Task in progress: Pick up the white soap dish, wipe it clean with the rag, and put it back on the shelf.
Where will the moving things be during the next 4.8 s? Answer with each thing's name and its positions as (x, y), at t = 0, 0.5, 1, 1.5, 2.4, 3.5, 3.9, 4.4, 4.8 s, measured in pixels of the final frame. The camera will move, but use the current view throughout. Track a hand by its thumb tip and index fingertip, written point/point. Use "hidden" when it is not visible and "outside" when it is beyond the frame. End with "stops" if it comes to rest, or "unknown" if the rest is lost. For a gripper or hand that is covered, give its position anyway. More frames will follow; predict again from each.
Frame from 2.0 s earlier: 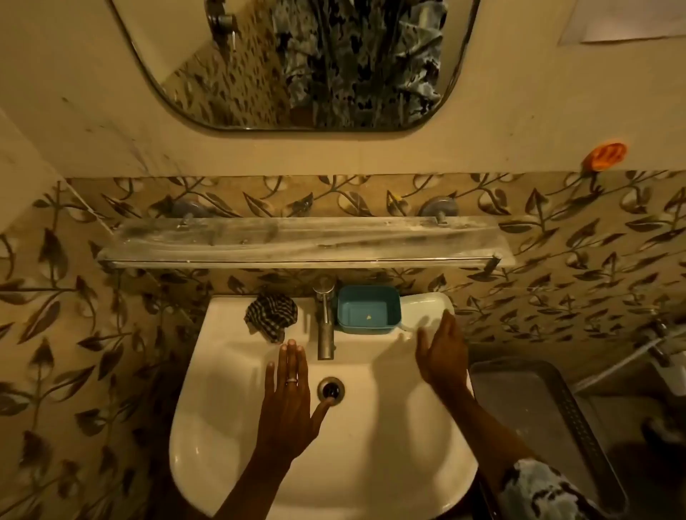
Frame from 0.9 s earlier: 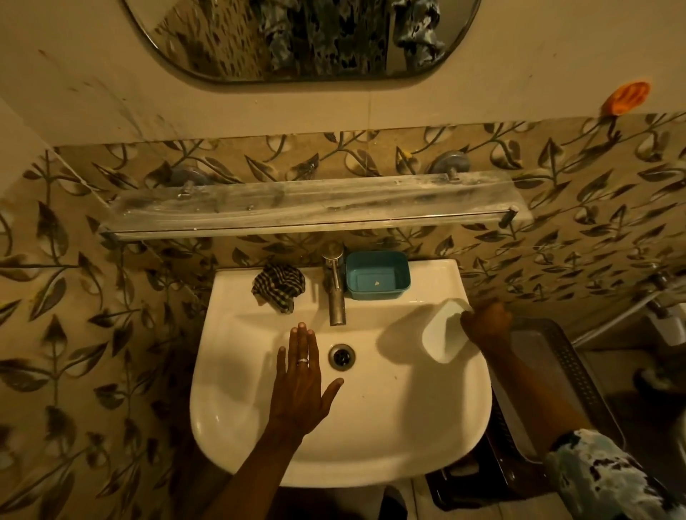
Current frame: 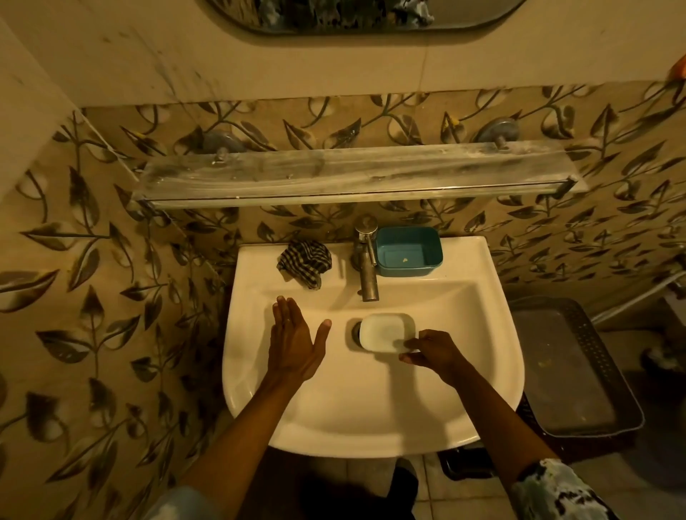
white soap dish: (387, 333) (404, 325) (399, 346) (388, 346) (384, 364) (422, 364) (413, 365) (423, 376) (446, 372)
checkered rag: (304, 262) (304, 262) (304, 262) (313, 265) (360, 330) (404, 344) (413, 385) (408, 372) (428, 383)
left hand: (325, 320)/(287, 296) (330, 306)/(293, 282) (321, 288)/(289, 264) (314, 266)/(295, 257) (363, 338)/(355, 328) (395, 353)/(407, 342) (425, 387)/(429, 376) (406, 361)/(413, 360) (439, 381)/(451, 368)
right hand: (404, 347)/(409, 347) (402, 339)/(412, 329) (416, 350)/(426, 355) (399, 367)/(411, 357) (378, 389)/(393, 343) (420, 385)/(423, 339) (415, 400)/(424, 353) (421, 405)/(433, 352) (445, 406)/(435, 344)

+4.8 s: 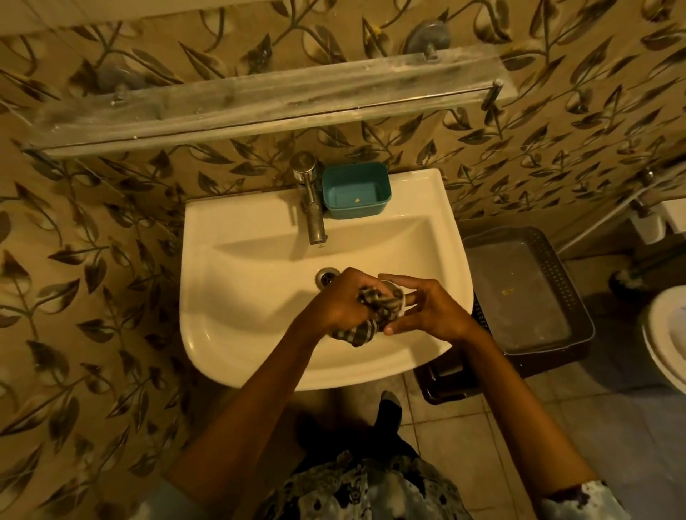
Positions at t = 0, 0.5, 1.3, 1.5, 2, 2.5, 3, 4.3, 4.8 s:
white soap dish: (386, 301) (374, 301) (385, 303) (378, 301) (379, 300) (372, 290) (358, 286) (354, 314) (364, 310)
checkered rag: (370, 314) (359, 299) (363, 315) (334, 317) (373, 285) (335, 297) (338, 303) (311, 319) (377, 303)
left hand: (378, 310)/(391, 298) (347, 293)/(363, 285) (370, 310)/(381, 289) (325, 308)/(341, 295) (354, 307)/(380, 273) (328, 277)/(330, 265) (333, 282)/(327, 266) (308, 313)/(323, 295) (383, 303)/(398, 279)
right hand: (385, 332)/(376, 277) (389, 327)/(379, 274) (379, 332)/(372, 279) (395, 329)/(382, 274) (363, 311)/(368, 288) (391, 312)/(397, 289) (371, 302)/(374, 295) (381, 292)/(361, 288) (373, 299)/(355, 288)

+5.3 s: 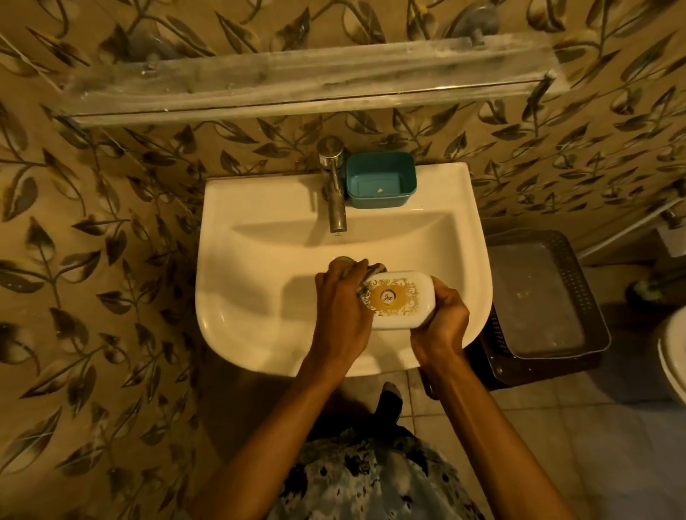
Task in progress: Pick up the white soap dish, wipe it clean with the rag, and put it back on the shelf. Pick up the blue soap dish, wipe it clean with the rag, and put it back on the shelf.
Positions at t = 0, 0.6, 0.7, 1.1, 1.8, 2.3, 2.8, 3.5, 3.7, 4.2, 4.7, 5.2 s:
white soap dish: (394, 300) (398, 292) (399, 290) (380, 249) outside (249, 50) (259, 49) stops
blue soap dish: (381, 179) (381, 179) (381, 179) (381, 179) (381, 179) (381, 179) (381, 179) (381, 179) (381, 179) (383, 182) (397, 230) (381, 273)
checkered rag: (368, 283) (340, 279) (322, 317) (319, 319) (312, 313) (307, 309) (311, 305) (311, 300) (317, 304) (321, 307) (319, 307) (304, 296)
left hand: (353, 293)/(366, 259) (331, 310)/(352, 279) (317, 298)/(324, 285) (312, 312)/(320, 290) (306, 306)/(316, 285) (299, 308)/(308, 280) (303, 303)/(313, 276) (301, 302)/(311, 277) (306, 303)/(316, 281) (314, 304)/(322, 286) (321, 298)/(323, 290) (296, 281)/(304, 276)
right hand: (428, 284)/(411, 281) (432, 281)/(416, 268) (437, 277)/(421, 268) (383, 232)/(368, 220) (278, 29)/(261, 10) (307, 66)/(291, 58) (301, 66)/(286, 34) (393, 172)/(391, 175) (405, 222)/(410, 207) (411, 174)/(423, 176) (423, 237)/(430, 221) (400, 283)/(409, 270)

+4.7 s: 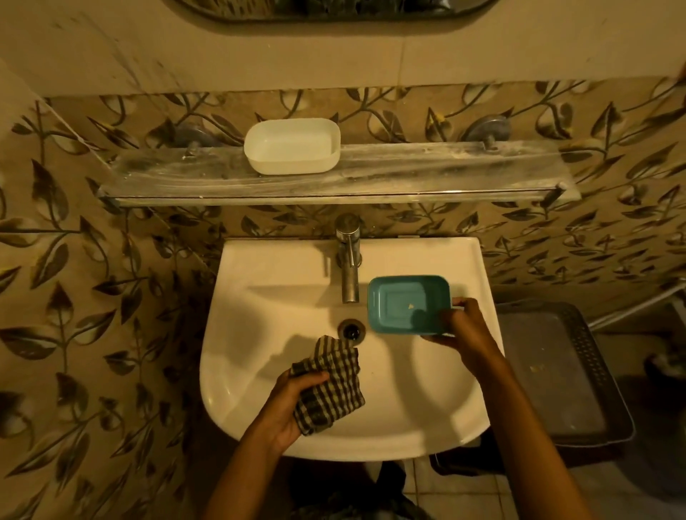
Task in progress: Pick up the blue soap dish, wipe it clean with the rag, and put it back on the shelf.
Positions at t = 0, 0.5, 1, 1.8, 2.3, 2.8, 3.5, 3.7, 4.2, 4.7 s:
blue soap dish: (409, 305) (392, 349) (390, 375) (408, 388) (397, 394) (411, 385) (416, 362) (430, 337) (428, 311) (425, 311)
checkered rag: (328, 385) (312, 372) (347, 382) (399, 396) (353, 412) (404, 391) (400, 390) (373, 391) (431, 335) (385, 320)
left hand: (330, 378)/(332, 365) (306, 357)/(314, 349) (380, 365)/(364, 342) (385, 411)/(398, 411) (346, 402)/(362, 393) (404, 395)/(418, 381) (396, 396)/(407, 365) (361, 391)/(381, 380) (427, 338)/(432, 308) (384, 294)/(381, 287)
right hand: (436, 315)/(443, 298) (412, 361)/(420, 346) (404, 361)/(400, 340) (423, 353)/(405, 350) (416, 360)/(400, 354) (420, 350)/(406, 347) (421, 356)/(417, 319) (443, 329)/(442, 293) (441, 305)/(439, 273) (440, 300)/(445, 276)

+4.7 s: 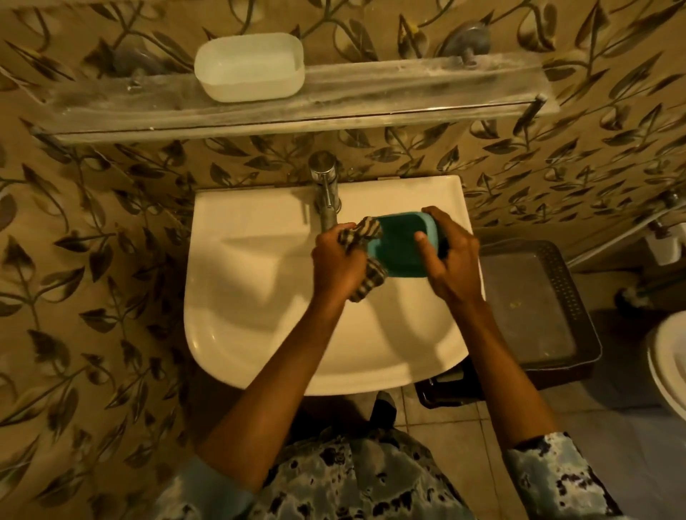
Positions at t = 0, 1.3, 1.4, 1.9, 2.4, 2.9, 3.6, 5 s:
blue soap dish: (404, 244) (404, 251) (399, 261) (389, 252) (377, 267) (381, 281) (385, 290) (423, 272)
checkered rag: (364, 257) (395, 274) (372, 285) (335, 291) (373, 303) (384, 324) (387, 245) (405, 283)
left hand: (363, 231)/(359, 225) (392, 284)/(410, 274) (358, 289)/(385, 276) (335, 262)/(345, 269) (372, 261)/(369, 269) (373, 280)/(381, 291) (379, 263)/(392, 232) (386, 322)/(424, 293)
right hand: (419, 231)/(423, 209) (433, 215)/(417, 232) (429, 226)/(413, 239) (401, 255)/(410, 224) (395, 292)/(422, 250) (399, 281)/(386, 280) (417, 266)/(383, 261) (443, 268)/(414, 260)

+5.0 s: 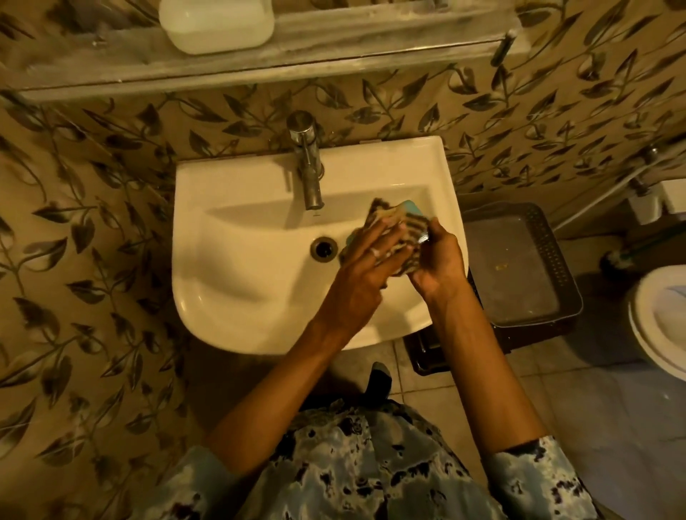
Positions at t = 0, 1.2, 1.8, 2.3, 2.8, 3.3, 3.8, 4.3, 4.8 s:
blue soap dish: (405, 227) (394, 248) (401, 252) (395, 265) (371, 268) (383, 269) (391, 263) (376, 239) (393, 243)
checkered rag: (386, 236) (354, 248) (345, 239) (349, 265) (335, 272) (363, 233) (368, 227) (327, 179) (389, 269)
left hand: (369, 275)/(404, 244) (349, 253)/(348, 240) (341, 239)/(345, 234) (360, 238)/(370, 245) (336, 244)/(344, 244) (355, 243)/(369, 214) (370, 243)/(387, 218) (325, 170)/(326, 162) (386, 296)/(419, 271)
right hand: (424, 221)/(396, 216) (432, 240)/(401, 236) (439, 244)/(408, 237) (421, 222)/(399, 242) (393, 217)/(388, 258) (415, 241)/(401, 261) (426, 220)/(404, 252) (401, 210)/(377, 211) (423, 223)/(380, 230)

